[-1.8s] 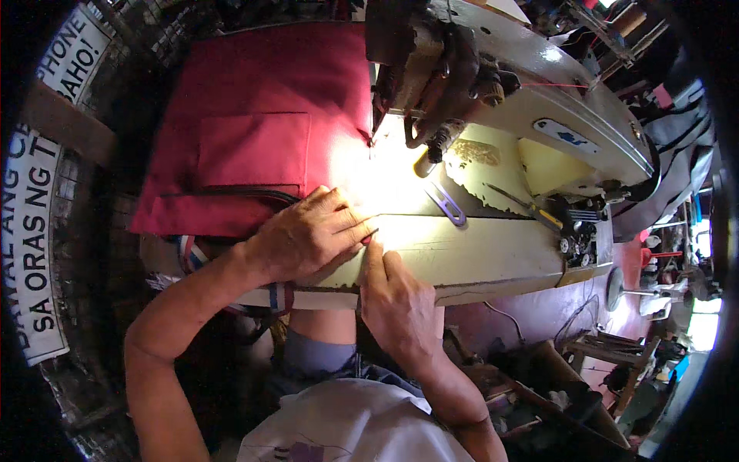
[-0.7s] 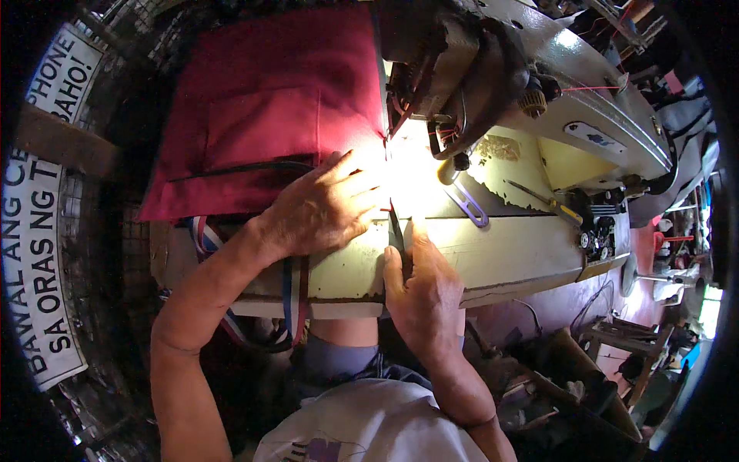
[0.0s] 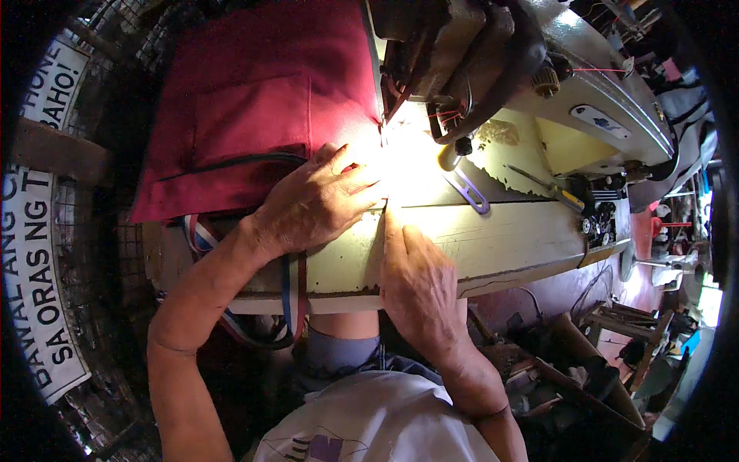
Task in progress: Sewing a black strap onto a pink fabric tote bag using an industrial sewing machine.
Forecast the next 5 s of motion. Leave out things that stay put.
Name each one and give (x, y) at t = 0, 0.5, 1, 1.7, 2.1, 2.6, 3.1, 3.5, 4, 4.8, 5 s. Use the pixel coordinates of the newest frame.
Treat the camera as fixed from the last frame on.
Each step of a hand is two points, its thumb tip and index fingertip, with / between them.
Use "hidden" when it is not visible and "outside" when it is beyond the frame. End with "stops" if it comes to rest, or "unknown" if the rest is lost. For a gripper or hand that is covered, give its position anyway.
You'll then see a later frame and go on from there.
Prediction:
pink fabric tote bag: (266, 104) (263, 104) (262, 105) (267, 103) (266, 101) (265, 103) (262, 108) (280, 156) (305, 160) (261, 107) (263, 102)
purple thread snips: (468, 191) (468, 191) (467, 188) (420, 214) (410, 215) (405, 216) (506, 169) hidden hidden (515, 177) (515, 177)
black strap piece: (386, 210) (391, 224) (389, 268) (386, 271) (389, 271) (388, 271) (389, 275) (416, 280) hidden hidden hidden
left hand: (362, 214)/(384, 192) (369, 223)/(389, 202) (370, 248)/(392, 223) (368, 261)/(390, 233) (371, 261)/(390, 232) (369, 261)/(387, 232) (369, 254)/(395, 231) (355, 245)/(384, 210) (344, 231)/(377, 196) (342, 229)/(371, 175) (344, 230)/(374, 175)
right hand: (395, 258)/(393, 210) (394, 278)/(397, 239) (468, 196)/(477, 173) (441, 231)/(425, 207) (433, 231)/(417, 215) (430, 243)/(408, 216) (481, 220)/(499, 187) (434, 321)/(442, 310) (509, 397)/(512, 390) (421, 248)/(406, 214) (419, 248)/(403, 220)

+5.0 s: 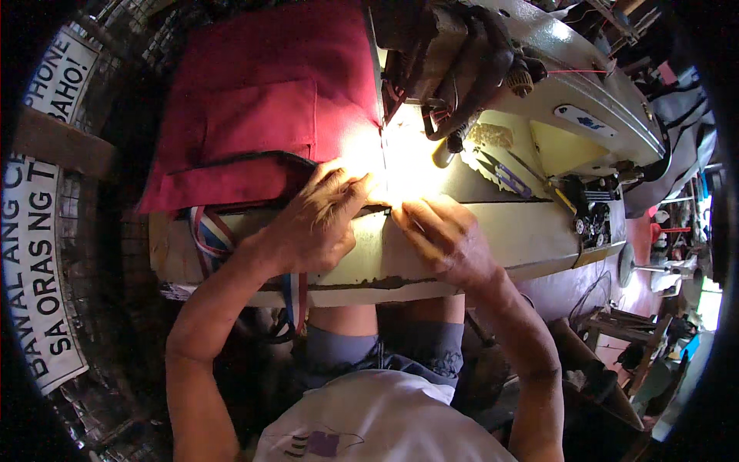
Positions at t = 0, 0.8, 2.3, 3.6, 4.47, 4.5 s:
pink fabric tote bag: (271, 104) (269, 102) (273, 98) (272, 99) (273, 81) (272, 80)
left hand: (345, 227)/(375, 174) (365, 204)/(395, 184) (360, 215)/(385, 187) (364, 212)/(382, 189) (357, 188)/(380, 163) (358, 188)/(380, 164)
right hand: (417, 245)/(401, 217) (404, 222)/(400, 211) (406, 214)/(396, 191) (397, 208)/(395, 193) (415, 192)/(417, 197) (417, 194)/(418, 198)

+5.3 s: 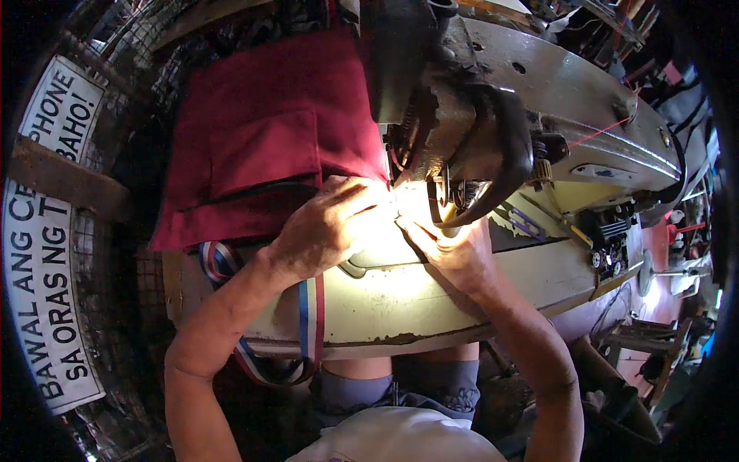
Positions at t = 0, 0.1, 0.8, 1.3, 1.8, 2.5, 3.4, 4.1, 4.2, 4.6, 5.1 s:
pink fabric tote bag: (275, 133) (274, 134) (274, 136) (267, 136) (262, 133) (275, 145) (265, 137) (269, 135) (268, 134) (238, 191) (228, 232)
sewing machine handwheel: (674, 179) (674, 179) (674, 179) (674, 179) (674, 179) (674, 179) (674, 179) (672, 163) (672, 163) (674, 161) (678, 176)
left hand: (370, 239)/(387, 217) (371, 237)/(387, 217) (374, 230)/(383, 212) (379, 211)/(381, 200) (379, 200)/(382, 187) (376, 195)/(381, 186) (382, 220)/(387, 207) (381, 203)/(388, 159) (379, 207)/(388, 168) (354, 242)/(371, 205) (362, 257)/(369, 231)
right hand: (415, 225)/(415, 210) (413, 222)/(413, 206) (412, 210)/(416, 191) (575, 241)/(590, 220) (580, 240)/(609, 224) (584, 244)/(607, 227) (604, 238)/(626, 221) (659, 150)/(662, 120) (663, 150)/(666, 123) (668, 150)/(670, 136) (621, 204)/(633, 186)

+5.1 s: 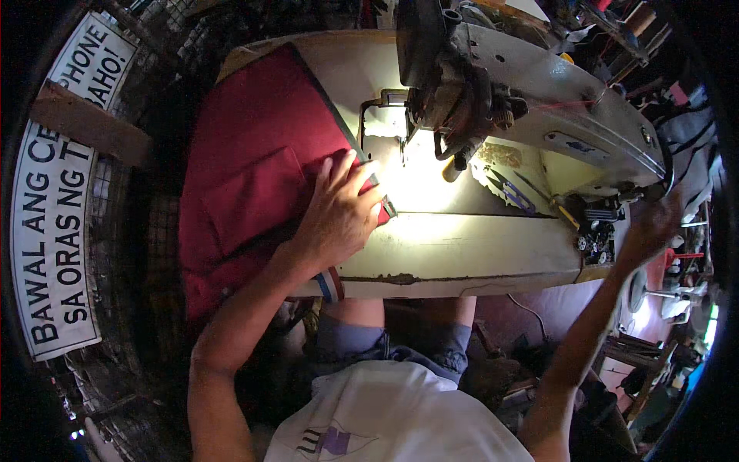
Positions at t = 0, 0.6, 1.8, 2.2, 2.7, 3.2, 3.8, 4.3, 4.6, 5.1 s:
pink fabric tote bag: (260, 173) (262, 169) (260, 166) (261, 166) (265, 166) (274, 160) (277, 175) (277, 175) (279, 174) (285, 162)
purple thread snips: (514, 194) (433, 211) (409, 209) (399, 199) (433, 214) (398, 202) (502, 235) (399, 234) (473, 230) (495, 229)
left hand: (375, 207)/(383, 186) (394, 175)/(374, 172) (392, 186)/(388, 181) (393, 186)/(390, 180) (372, 202)/(384, 189) (367, 205)/(373, 194) (376, 231)/(380, 219) (376, 233)/(378, 225) (365, 233)/(369, 224) (345, 222)/(353, 213)
right hand: (608, 195)/(620, 181) (441, 205)/(439, 192) (397, 207)/(406, 213) (397, 207)/(403, 207) (431, 226)/(436, 205) (404, 221)/(399, 202) (495, 233)/(503, 214) (407, 261)/(408, 231) (468, 235)/(476, 215) (491, 224)/(509, 206)

